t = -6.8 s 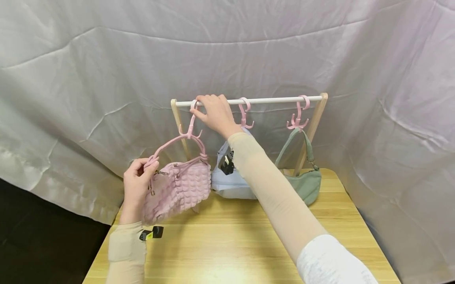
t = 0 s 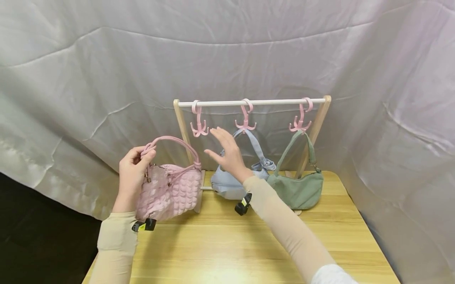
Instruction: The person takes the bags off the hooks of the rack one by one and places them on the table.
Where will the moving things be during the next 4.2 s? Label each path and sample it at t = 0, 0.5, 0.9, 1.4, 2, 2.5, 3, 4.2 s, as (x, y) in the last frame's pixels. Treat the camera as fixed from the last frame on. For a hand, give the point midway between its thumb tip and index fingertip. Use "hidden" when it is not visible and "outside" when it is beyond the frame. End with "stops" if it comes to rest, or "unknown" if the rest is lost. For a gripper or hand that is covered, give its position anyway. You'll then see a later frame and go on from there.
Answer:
pink puffy handbag: hidden (171, 190) (173, 191) (173, 192) (171, 195) (172, 195) (175, 194) (170, 203)

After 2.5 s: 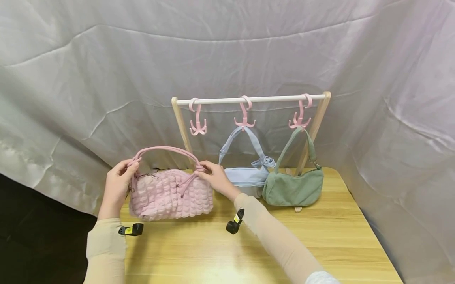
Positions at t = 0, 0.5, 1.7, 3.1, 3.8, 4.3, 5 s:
pink puffy handbag: (171, 194) (175, 193) (169, 201) (152, 228) (153, 237) (156, 235) (160, 231)
left hand: (139, 163) (138, 165) (131, 176) (113, 198) (119, 200) (126, 196) (135, 189)
right hand: (197, 169) (195, 166) (190, 174) (174, 202) (175, 209) (178, 206) (184, 199)

